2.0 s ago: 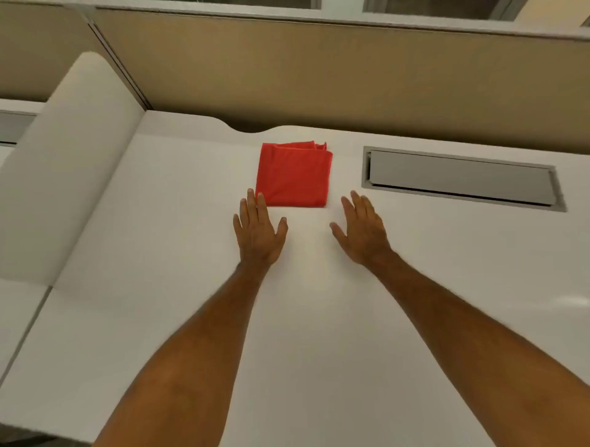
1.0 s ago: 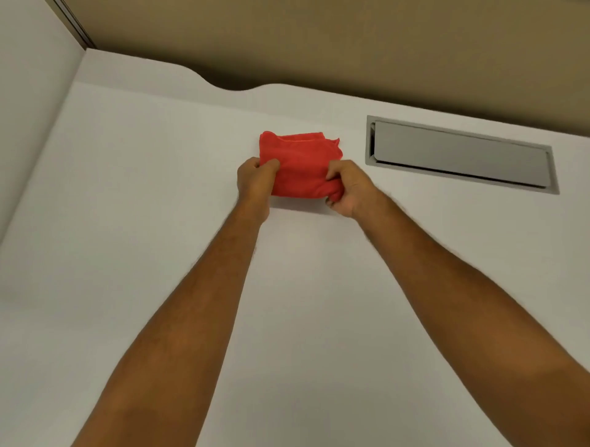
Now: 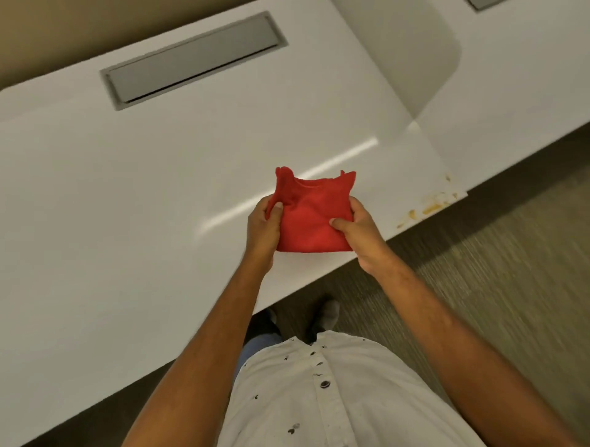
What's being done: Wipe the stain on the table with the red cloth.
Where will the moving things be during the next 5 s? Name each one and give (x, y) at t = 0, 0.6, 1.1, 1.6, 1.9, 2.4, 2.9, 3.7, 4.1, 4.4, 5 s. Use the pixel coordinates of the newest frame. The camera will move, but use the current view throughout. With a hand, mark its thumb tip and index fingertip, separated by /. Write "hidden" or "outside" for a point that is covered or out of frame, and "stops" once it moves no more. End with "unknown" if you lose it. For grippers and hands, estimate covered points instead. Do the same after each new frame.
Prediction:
red cloth: (313, 213) (363, 233) (367, 228) (390, 216) (384, 231) (398, 229) (410, 218) (401, 232) (427, 211) (416, 226) (462, 202)
left hand: (279, 203)/(284, 194) (339, 246)/(331, 234) (322, 235)/(314, 219) (327, 237)/(318, 212) (330, 235)/(319, 214) (352, 214)/(338, 193) (356, 217)/(340, 191) (357, 219)/(342, 192) stops
right hand: (330, 220)/(335, 196) (373, 247)/(391, 219) (325, 241)/(341, 219) (356, 221)/(375, 202) (362, 241)/(370, 221) (370, 239)/(381, 219) (384, 225)/(394, 207) (378, 238)/(387, 220) (400, 209)/(419, 195) (395, 220)/(423, 215) (460, 197)/(476, 198)

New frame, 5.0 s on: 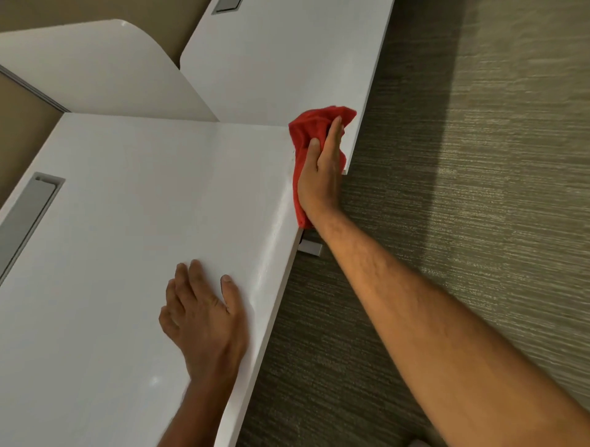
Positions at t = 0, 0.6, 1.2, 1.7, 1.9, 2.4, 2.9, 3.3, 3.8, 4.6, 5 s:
red cloth: (319, 143) (306, 181) (286, 226) (305, 159) (312, 140) (268, 220) (277, 166) (269, 149) (276, 163) (240, 204) (275, 156)
right hand: (315, 140)/(339, 122) (294, 179)/(320, 152) (258, 246)/(282, 208) (283, 186)/(306, 156) (285, 157)/(309, 122) (230, 250)/(239, 209) (239, 184)/(238, 154) (236, 165)/(231, 140) (257, 206)/(248, 172) (217, 245)/(202, 209) (257, 183)/(248, 157)

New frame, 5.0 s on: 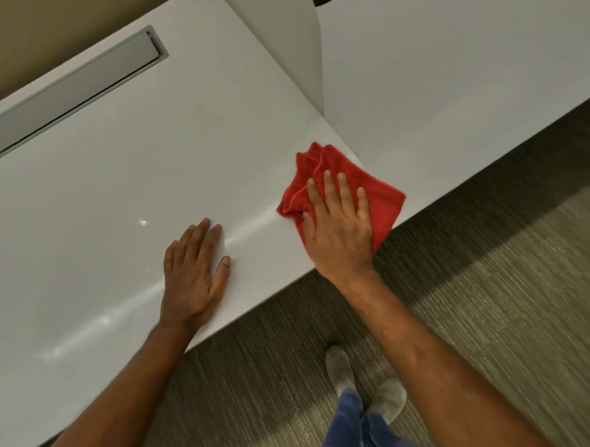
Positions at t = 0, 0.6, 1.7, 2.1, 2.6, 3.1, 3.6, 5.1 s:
red cloth: (340, 198) (337, 218) (286, 229) (320, 227) (381, 203) (390, 216) (380, 189) (333, 148)
left hand: (223, 258)/(214, 228) (223, 259)/(213, 228) (225, 258)/(213, 227) (228, 249)/(213, 227) (316, 176)/(292, 161) stops
right hand: (309, 210)/(320, 179) (309, 241)/(329, 209) (250, 254)/(262, 215) (293, 249)/(301, 217) (357, 221)/(380, 200) (405, 210)/(389, 196) (384, 182)/(380, 156) (339, 138)/(339, 124)

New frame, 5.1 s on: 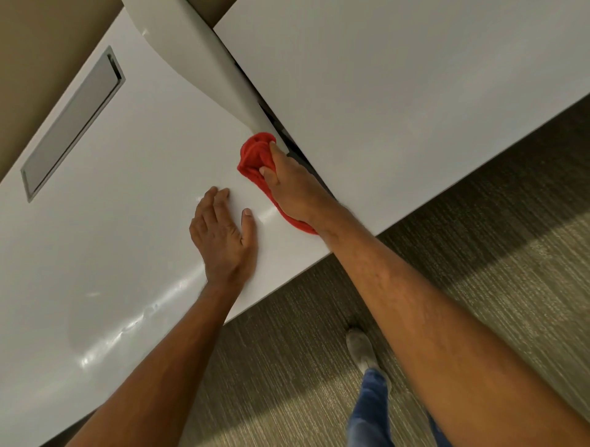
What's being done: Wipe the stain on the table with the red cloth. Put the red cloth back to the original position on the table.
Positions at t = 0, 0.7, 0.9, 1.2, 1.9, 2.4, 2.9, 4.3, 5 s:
red cloth: (265, 175) (304, 252) (307, 244) (303, 234) (301, 237) (302, 253) (206, 287) outside outside
left hand: (243, 212)/(223, 191) (243, 212)/(224, 193) (243, 213)/(223, 193) (242, 212)/(223, 193) (243, 212)/(224, 193) (228, 213)/(221, 196) (126, 314)/(122, 295) outside outside
right hand: (262, 168)/(274, 141) (291, 252)/(332, 241) (300, 238)/(333, 223) (293, 212)/(304, 205) (298, 222)/(306, 202) (268, 262)/(302, 244) (172, 297)/(184, 265) outside/(6, 284) outside

